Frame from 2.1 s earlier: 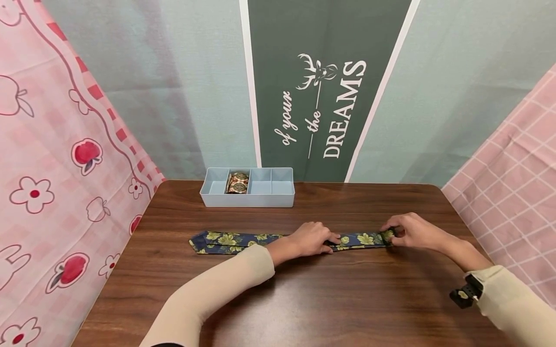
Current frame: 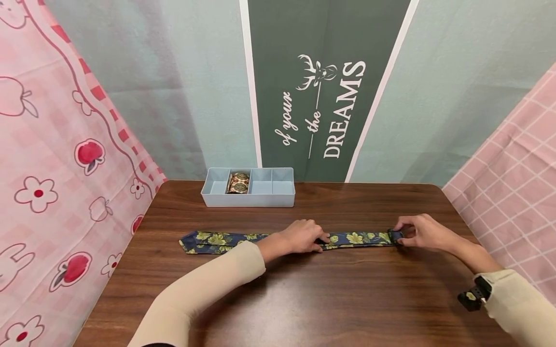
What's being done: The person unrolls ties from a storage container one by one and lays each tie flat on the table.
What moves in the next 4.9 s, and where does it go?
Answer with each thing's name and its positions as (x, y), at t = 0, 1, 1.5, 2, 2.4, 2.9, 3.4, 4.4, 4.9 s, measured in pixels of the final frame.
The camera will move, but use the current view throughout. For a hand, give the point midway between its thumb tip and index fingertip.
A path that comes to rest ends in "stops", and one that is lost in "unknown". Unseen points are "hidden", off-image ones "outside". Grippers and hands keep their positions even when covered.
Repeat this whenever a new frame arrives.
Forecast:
navy tie with yellow-green flowers: (265, 237) (279, 238) (281, 238) (282, 238) (280, 237) (277, 237) (276, 237) (272, 237) (271, 237)
left hand: (334, 248) (360, 247) (359, 247) (355, 247) (352, 246) (349, 246) (347, 246) (343, 246) (341, 246)
right hand: (405, 241) (400, 237) (400, 238) (406, 236) (405, 238) (406, 238) (409, 238) (412, 237) (418, 238)

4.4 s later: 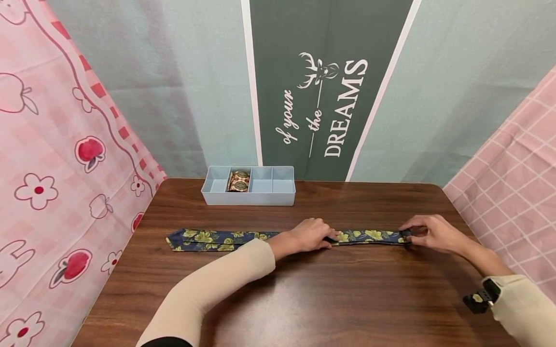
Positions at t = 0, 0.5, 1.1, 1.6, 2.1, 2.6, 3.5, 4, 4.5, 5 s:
navy tie with yellow-green flowers: (273, 235) (271, 235) (268, 235) (265, 236) (260, 235) (299, 240) (291, 239) stops
left hand: (343, 245) (341, 245) (338, 244) (334, 244) (328, 244) (310, 229) (243, 215) (218, 221) (194, 231) (186, 244)
right hand: (413, 237) (418, 238) (424, 235) (425, 239) (425, 238) (424, 231) (422, 233) (423, 237) stops

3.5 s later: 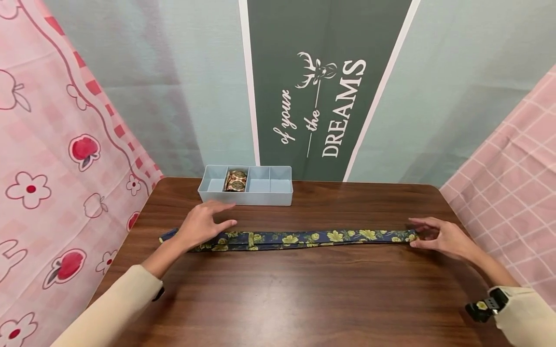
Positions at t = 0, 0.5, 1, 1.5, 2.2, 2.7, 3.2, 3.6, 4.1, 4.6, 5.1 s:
navy tie with yellow-green flowers: (288, 239) (288, 239) (288, 239) (288, 239) (287, 240) (287, 240) (287, 239) (289, 238) (291, 228) (293, 217) (291, 213)
left hand: (240, 215) (214, 221) (190, 231) (182, 244) (183, 240) (187, 240) (189, 235) (189, 230) (190, 220) (194, 210) (197, 209)
right hand: (419, 234) (419, 238) (419, 240) (419, 239) (418, 238) (419, 236) (422, 231) (424, 226) (426, 216) (425, 206) (416, 202)

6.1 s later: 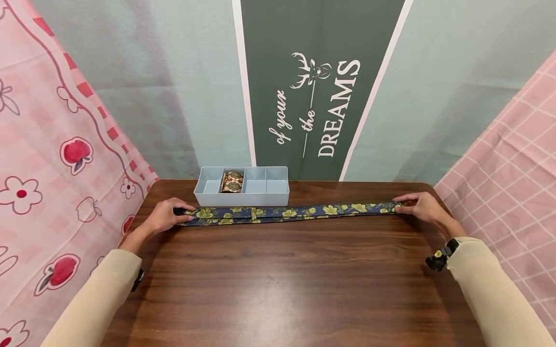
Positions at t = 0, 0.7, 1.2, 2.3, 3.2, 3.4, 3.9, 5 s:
left hand: (195, 215) (192, 201) (198, 187) unknown
right hand: (402, 206) (400, 196) (390, 184) (339, 179) (292, 176) (280, 174) (262, 169) (231, 178)

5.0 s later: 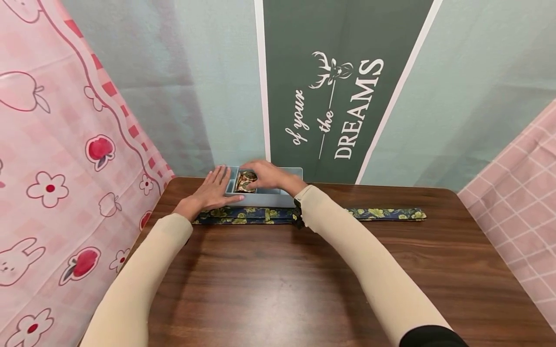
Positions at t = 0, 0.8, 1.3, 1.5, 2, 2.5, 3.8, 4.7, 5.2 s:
cream, brown and green patterned tie: (246, 181) (245, 182) (245, 183) (245, 183) (246, 181) (248, 179) (263, 177) (295, 189) (315, 207)
right hand: (246, 178) (246, 185) (248, 183) (248, 182) (249, 179) (249, 177) (268, 170) (302, 183) (322, 201)

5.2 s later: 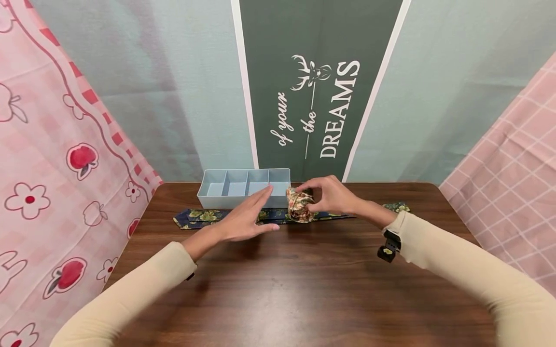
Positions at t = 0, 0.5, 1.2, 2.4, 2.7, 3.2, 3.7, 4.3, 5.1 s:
cream, brown and green patterned tie: (301, 205) (315, 227) (321, 242) stops
left hand: (280, 207) (297, 219) (316, 229) (319, 235) (315, 238) (312, 249) (314, 251) (311, 253) (302, 253)
right hand: (307, 199) (321, 220) (328, 237) (326, 240) (327, 242) (325, 246) (324, 244) (330, 246) (333, 243)

